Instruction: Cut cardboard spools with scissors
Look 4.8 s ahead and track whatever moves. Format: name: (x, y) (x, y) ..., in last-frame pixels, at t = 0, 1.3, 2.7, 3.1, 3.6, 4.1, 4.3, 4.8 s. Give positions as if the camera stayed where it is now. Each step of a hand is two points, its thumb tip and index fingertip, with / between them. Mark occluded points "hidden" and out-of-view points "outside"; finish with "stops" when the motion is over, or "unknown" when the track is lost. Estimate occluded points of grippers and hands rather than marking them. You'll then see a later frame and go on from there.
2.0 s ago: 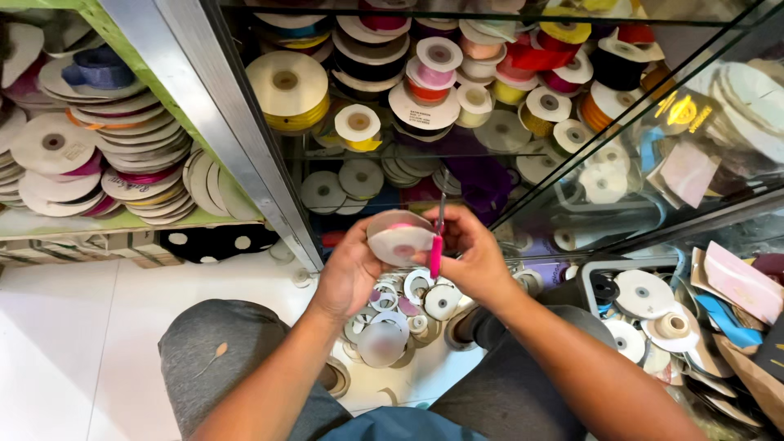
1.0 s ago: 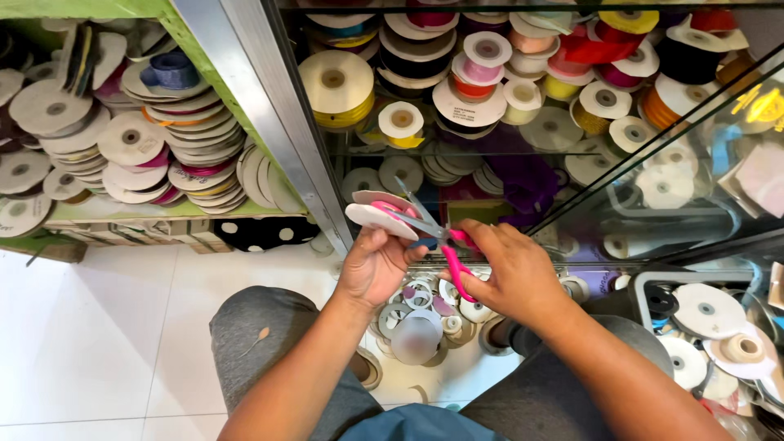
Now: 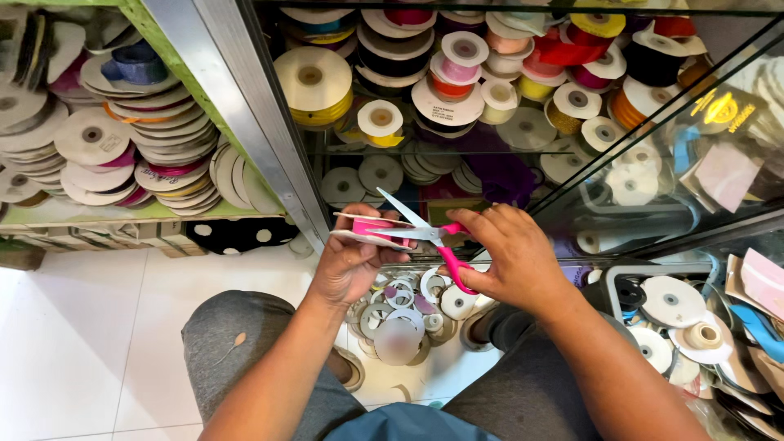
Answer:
pink ribbon spool with cardboard sides: (371, 230) (397, 244) (386, 242) (386, 257) (393, 240) (387, 257) stops
pink-handled scissors: (435, 235) (449, 252) (440, 246) (439, 256) (450, 246) (447, 261) stops
left hand: (374, 251)/(373, 214) (392, 262)/(395, 228) (391, 256)/(392, 224) (398, 280)/(397, 250) (389, 248)/(387, 217) (382, 274)/(380, 239) (386, 262)/(387, 225) (393, 270)/(391, 247)
right hand: (451, 264)/(452, 215) (464, 273)/(466, 238) (449, 272)/(449, 230) (458, 278)/(452, 243) (460, 267)/(457, 230) (461, 278)/(458, 243) stops

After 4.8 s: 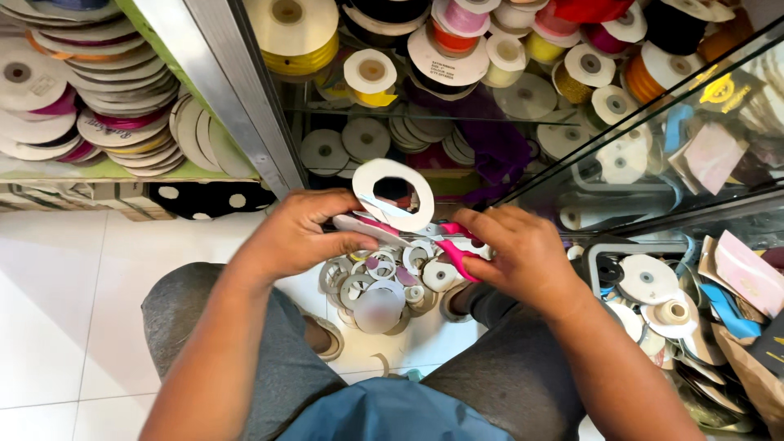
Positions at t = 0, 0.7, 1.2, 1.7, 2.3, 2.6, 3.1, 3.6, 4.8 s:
pink ribbon spool with cardboard sides: (372, 228) (393, 221) (400, 209) (439, 215) (434, 170) (435, 169) (452, 172) (448, 202) (428, 215)
pink-handled scissors: (439, 235) (459, 237) (531, 190) (493, 178) (500, 163) (502, 160) (507, 162) (498, 174) (482, 195)
left hand: (379, 249)/(378, 223) (403, 245)/(399, 219) (412, 232)/(399, 197) (428, 234)/(459, 241) (437, 207)/(422, 200) (429, 213)/(424, 208) (420, 221)/(418, 218) (429, 211)/(427, 204) (408, 208)/(390, 208)
right hand: (453, 254)/(452, 218) (476, 266)/(468, 223) (506, 234)/(503, 189) (448, 210)/(453, 174) (443, 177)/(466, 152) (443, 186)/(466, 156) (453, 180)/(470, 150) (445, 225)/(461, 172) (418, 245)/(438, 193)

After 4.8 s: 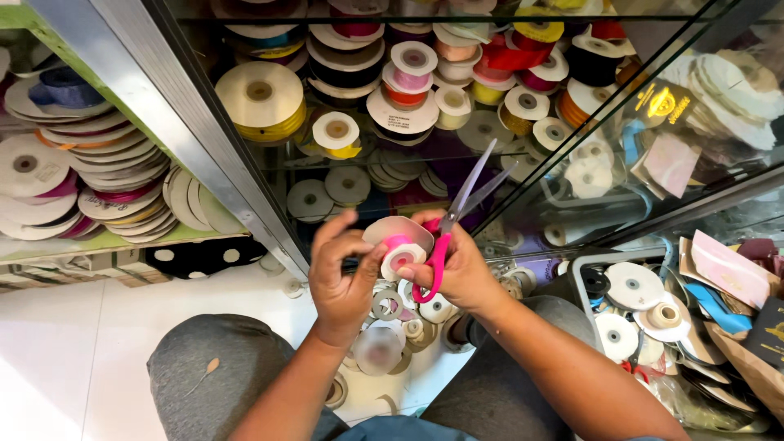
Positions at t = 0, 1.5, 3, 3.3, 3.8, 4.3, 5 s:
pink ribbon spool with cardboard sides: (399, 247) (328, 211) (381, 244) (377, 230) (368, 247) (370, 246) (365, 254)
pink-handled scissors: (446, 224) (403, 256) (421, 255) (414, 247) (414, 259) stops
left hand: (379, 243)/(363, 245) (323, 226)/(307, 201) (377, 258)/(368, 226) (379, 249)/(366, 206) (372, 259)/(371, 229) (367, 255)/(357, 211) (371, 272)/(340, 188)
right hand: (394, 276)/(407, 227) (392, 300)/(401, 264) (415, 294)/(419, 270) (401, 284)/(406, 262) (409, 299)/(414, 274) (405, 300)/(409, 275) (414, 302)/(418, 271)

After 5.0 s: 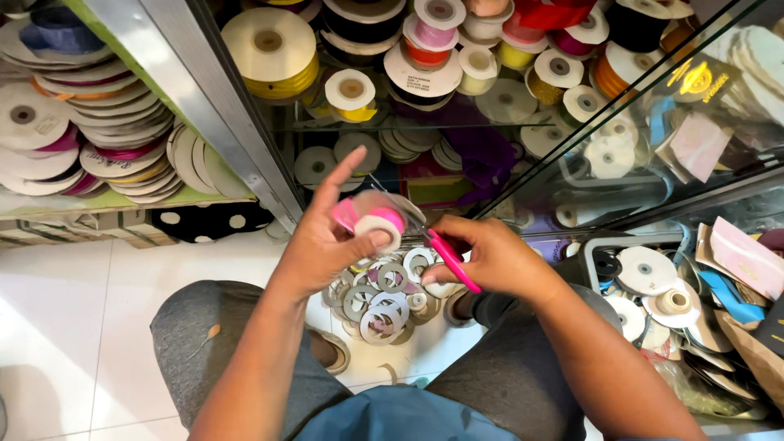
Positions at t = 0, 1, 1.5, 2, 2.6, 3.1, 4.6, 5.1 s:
pink ribbon spool with cardboard sides: (379, 224) (384, 224) (390, 212) (375, 216) (378, 221) (386, 212) (381, 221) (348, 184)
pink-handled scissors: (430, 234) (441, 234) (440, 225) (428, 231) (425, 233) (432, 225) (444, 240) (470, 231)
left hand: (384, 243)/(354, 152) (387, 244)/(386, 209) (333, 187)/(393, 205) (347, 203)/(373, 190) (363, 211)/(366, 186) (389, 218)/(389, 197) (397, 247)/(395, 211) (346, 197)/(348, 165)
right hand: (426, 276)/(431, 244) (438, 278)/(449, 246) (431, 263)/(445, 236) (423, 260)/(435, 234) (423, 272)/(434, 244) (422, 271)/(436, 235) (447, 292)/(447, 254) (480, 274)/(477, 247)

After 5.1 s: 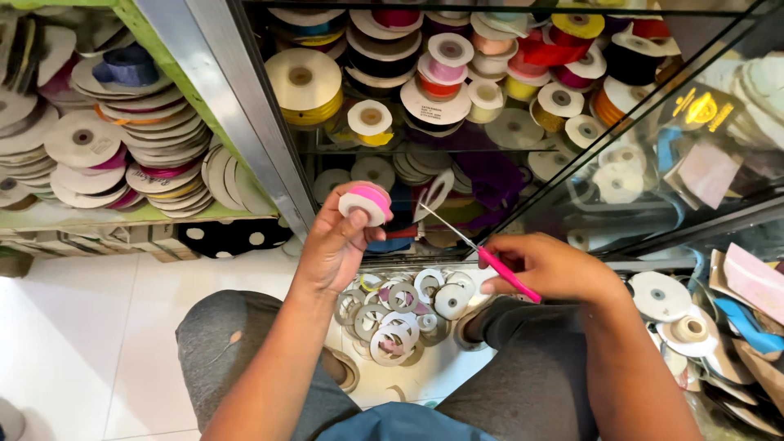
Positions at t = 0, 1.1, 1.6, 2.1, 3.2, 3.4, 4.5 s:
pink ribbon spool with cardboard sides: (365, 203) (395, 213) (409, 223) (393, 212) (362, 201) (366, 201) (446, 209)
pink-handled scissors: (479, 250) (437, 234) (453, 237) (465, 219) (395, 232) (425, 181) (431, 169)
left hand: (363, 215)/(366, 186) (393, 217)/(398, 204) (415, 230)/(414, 208) (398, 219)/(399, 198) (362, 202)/(366, 192) (370, 203)/(368, 191) (434, 226)/(440, 190)
right hand: (488, 291)/(486, 266) (430, 284)/(443, 229) (448, 279)/(457, 241) (456, 260)/(466, 204) (414, 243)/(403, 233) (426, 190)/(428, 169) (447, 214)/(438, 182)

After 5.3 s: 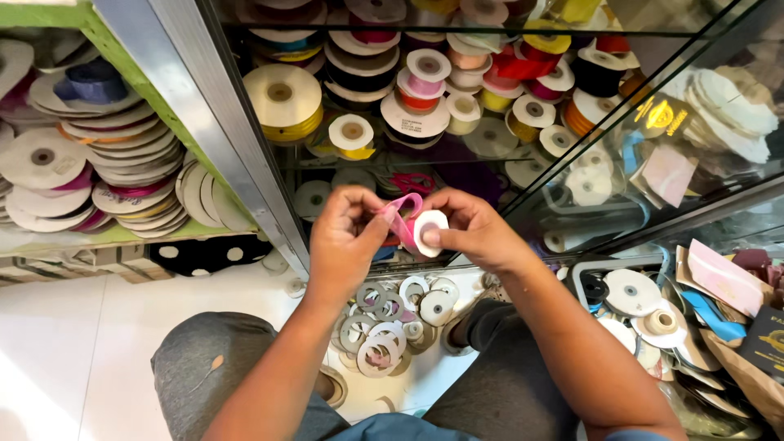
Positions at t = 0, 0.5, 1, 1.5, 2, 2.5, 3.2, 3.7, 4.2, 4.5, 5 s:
pink ribbon spool with cardboard sides: (425, 233) (426, 235) (422, 230) (413, 231) (415, 242) (418, 248) (397, 231) (412, 229) (412, 234) (400, 235) (358, 236)
left hand: (393, 213)/(382, 204) (426, 256)/(424, 237) (440, 257)/(415, 213) (421, 256)/(410, 218) (422, 270)/(416, 225) (427, 273)/(421, 227) (412, 247)/(401, 209) (412, 253)/(400, 213) (412, 253)/(408, 218) (395, 259)/(390, 222) (348, 237)/(344, 232)
right hand: (421, 237)/(419, 207) (434, 213)/(419, 227) (433, 208)/(419, 208) (424, 213)/(411, 204) (423, 241)/(414, 190) (427, 248)/(422, 176) (429, 226)/(414, 188) (415, 213)/(412, 211) (414, 230)/(412, 198) (403, 233)/(403, 217) (400, 191)/(399, 177)

